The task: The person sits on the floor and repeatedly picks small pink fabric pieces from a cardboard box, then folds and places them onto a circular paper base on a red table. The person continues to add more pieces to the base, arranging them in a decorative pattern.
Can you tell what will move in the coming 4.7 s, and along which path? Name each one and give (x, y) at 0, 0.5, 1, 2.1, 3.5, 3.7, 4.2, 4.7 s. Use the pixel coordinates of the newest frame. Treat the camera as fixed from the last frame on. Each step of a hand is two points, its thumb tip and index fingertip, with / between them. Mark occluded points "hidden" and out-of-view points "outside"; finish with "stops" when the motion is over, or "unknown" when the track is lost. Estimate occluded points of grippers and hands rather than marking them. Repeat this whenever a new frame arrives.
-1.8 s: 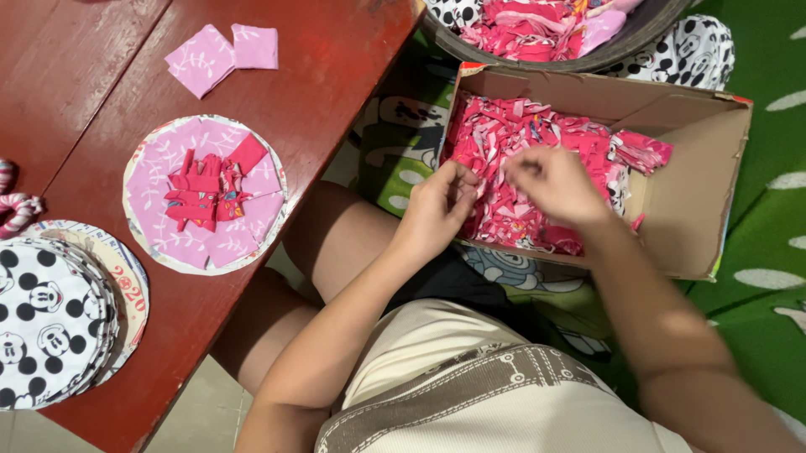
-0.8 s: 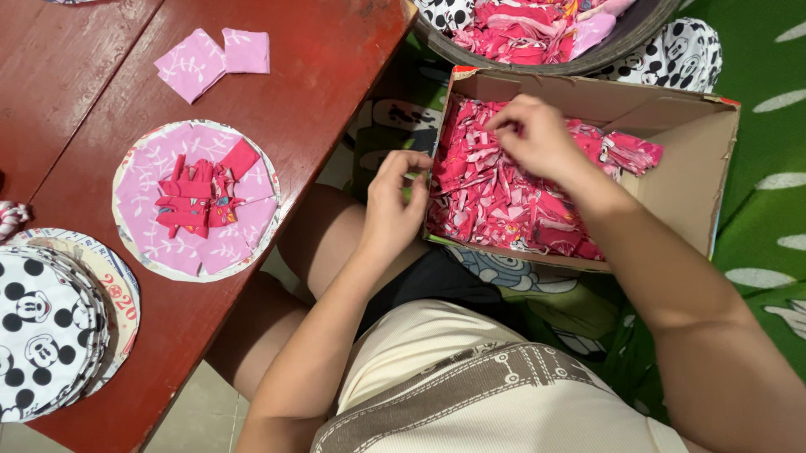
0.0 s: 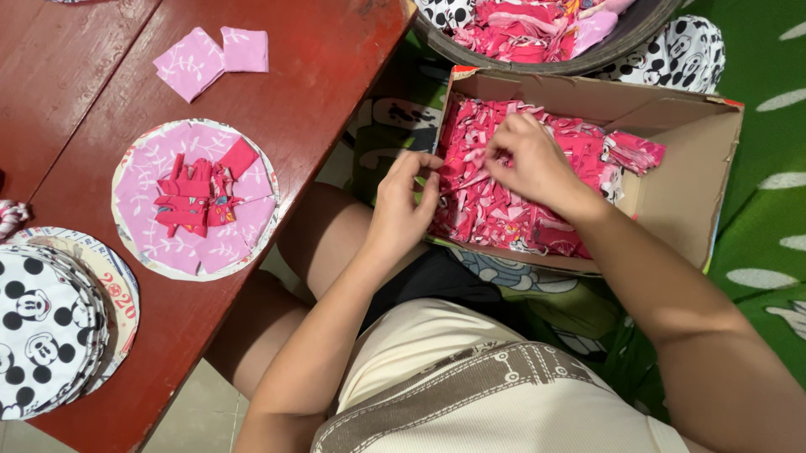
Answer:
left hand: (435, 175)/(437, 164) (436, 177)/(437, 165) (456, 190)/(460, 180) (415, 176)/(421, 164) (418, 178)/(421, 168) (419, 179)/(423, 167) (421, 179)/(425, 168) (434, 181)/(439, 180)
right hand: (490, 165)/(496, 158) (519, 133)/(513, 133) (490, 173)/(492, 138) (507, 145)/(497, 140) (506, 151)/(498, 131) (511, 158)/(495, 157) (490, 177)/(498, 164) (493, 170)/(490, 169)

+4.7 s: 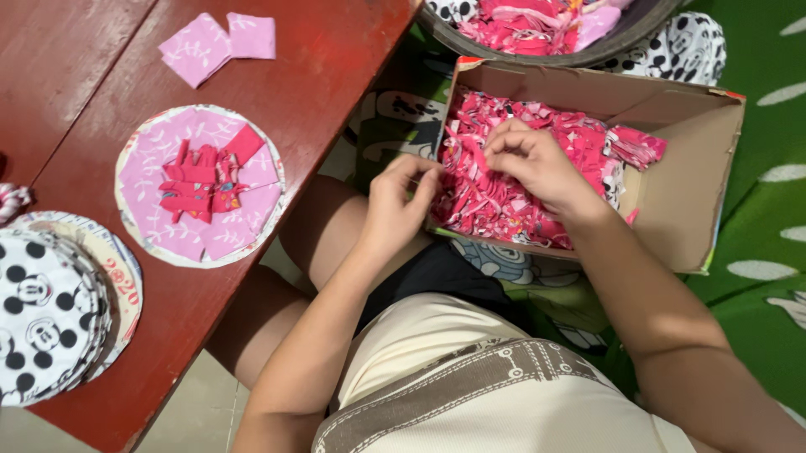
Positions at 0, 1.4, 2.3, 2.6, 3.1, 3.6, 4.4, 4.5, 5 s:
small pink fabric strip: (481, 161) (259, 236) (245, 226) (234, 237) (212, 216) (201, 205) (195, 217) stops
left hand: (433, 174)/(437, 173) (253, 243)/(250, 247) (218, 246)/(218, 247) (219, 249)/(219, 247) (209, 234)/(203, 249) (200, 224)/(199, 243) (209, 235)/(173, 207) (209, 236)/(171, 206) (207, 236)/(157, 207)
right hand: (492, 164)/(489, 163) (256, 245)/(251, 228) (252, 225)/(246, 220) (246, 238)/(241, 231) (221, 203)/(231, 189) (201, 184)/(212, 173) (211, 251)/(178, 200) (208, 251)/(167, 202) (187, 202)/(154, 174)

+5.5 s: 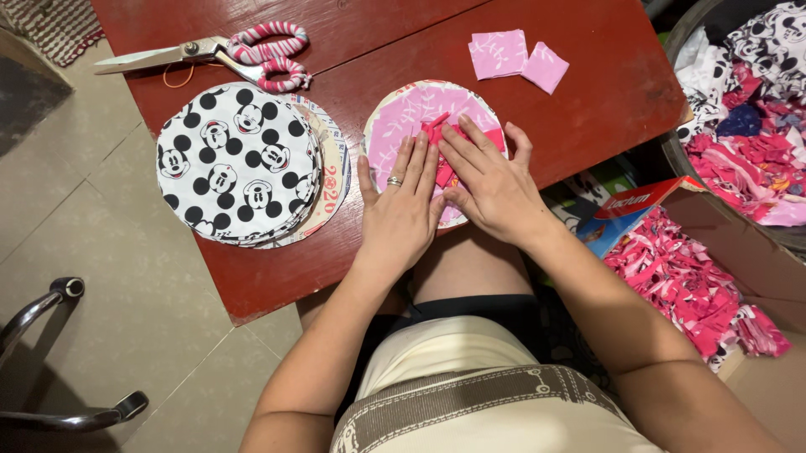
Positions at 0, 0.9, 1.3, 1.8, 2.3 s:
left hand: (444, 194)/(430, 144) (464, 194)/(451, 138) (471, 185)/(464, 134) (475, 169)/(474, 121) (551, 219)/(567, 176)
right hand: (442, 191)/(444, 142) (474, 183)/(473, 155) (488, 181)/(485, 155) (498, 184)/(494, 160) (584, 228)/(576, 235)

